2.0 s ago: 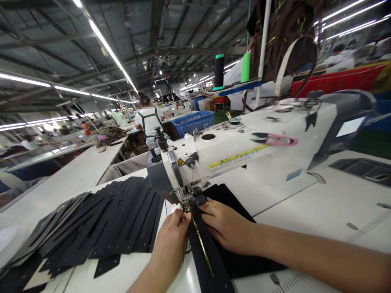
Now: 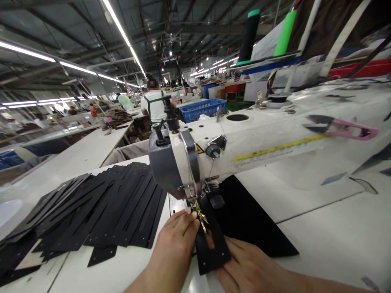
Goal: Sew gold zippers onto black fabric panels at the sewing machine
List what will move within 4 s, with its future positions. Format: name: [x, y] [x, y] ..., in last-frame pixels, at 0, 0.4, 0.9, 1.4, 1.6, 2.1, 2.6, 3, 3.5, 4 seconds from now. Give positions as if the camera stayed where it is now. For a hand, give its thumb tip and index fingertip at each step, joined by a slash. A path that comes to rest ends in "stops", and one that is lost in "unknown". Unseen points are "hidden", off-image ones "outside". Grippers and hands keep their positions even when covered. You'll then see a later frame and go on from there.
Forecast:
black fabric panel with gold zipper: [232, 220] [214, 221] [219, 226] [224, 229] [224, 226] [225, 219] [225, 206] [223, 194] stops
left hand: [197, 228]/[204, 224] [191, 241]/[203, 224] [189, 243]/[203, 230] [196, 240]/[207, 228] [197, 241]/[207, 227] [205, 260]/[212, 252] [197, 234]/[204, 232] [196, 230]/[203, 225] [194, 218]/[198, 218] [193, 216]/[197, 216]
right hand: [220, 265]/[205, 265] [215, 222]/[207, 219] [202, 212]/[200, 209] [206, 201]/[207, 204] [209, 201]/[208, 203] [225, 267]/[207, 265] [217, 240]/[204, 245] [211, 223]/[204, 230] [210, 214]/[203, 220] [208, 214]/[202, 217]

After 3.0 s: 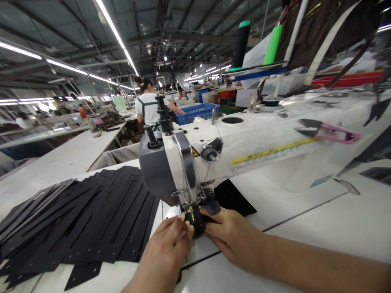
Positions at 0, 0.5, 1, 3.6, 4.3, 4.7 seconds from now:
black fabric panel with gold zipper: [219, 199] [219, 196] [218, 196] [243, 235] [242, 261] [239, 258]
left hand: [191, 240]/[198, 234] [189, 226]/[193, 226] [188, 224]/[191, 224] [199, 258]/[208, 254] [184, 231]/[190, 225] [183, 227]/[189, 221]
right hand: [206, 231]/[200, 239] [205, 221]/[198, 228] [204, 221]/[197, 225] [225, 182]/[228, 183] [206, 223]/[197, 219] [206, 223]/[195, 216]

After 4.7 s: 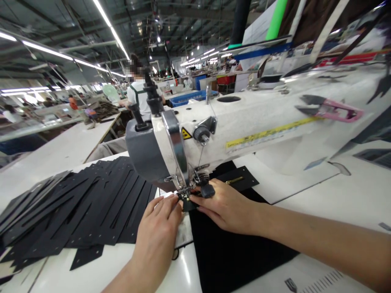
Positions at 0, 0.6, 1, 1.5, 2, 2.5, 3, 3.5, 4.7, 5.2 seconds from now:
black fabric panel with gold zipper: [232, 236] [231, 233] [228, 229] [219, 224] [218, 228] [220, 222] [212, 256] [217, 273] [218, 232] [225, 249]
left hand: [179, 211]/[185, 205] [180, 206]/[183, 204] [178, 203]/[181, 202] [176, 205]/[182, 201] [178, 204]/[181, 202] [174, 204]/[181, 199] [187, 264]/[200, 250] [190, 219]/[194, 223] [177, 227]/[189, 228] [181, 229]/[188, 222]
right hand: [201, 207]/[190, 201] [199, 203]/[191, 199] [198, 200]/[190, 197] [196, 200]/[187, 197] [194, 198]/[186, 198] [199, 202]/[196, 190] [250, 292]/[224, 278] [247, 290]/[230, 288] unknown

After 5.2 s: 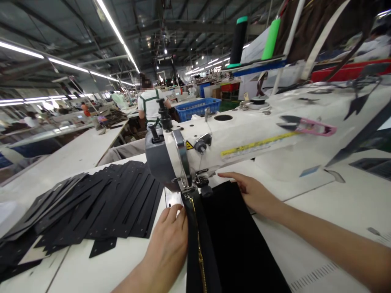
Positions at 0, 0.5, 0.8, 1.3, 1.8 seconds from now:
black fabric panel with gold zipper: [223, 244] [225, 248] [233, 242] [226, 258] [229, 255]
left hand: [185, 226]/[191, 220] [185, 225]/[191, 224] [185, 224]/[192, 224] [182, 223]/[186, 209] [184, 221]/[196, 213]
right hand: [228, 194]/[219, 180] [225, 182]/[226, 184] [223, 179]/[225, 181] [202, 220]/[192, 204] [202, 221]/[192, 204]

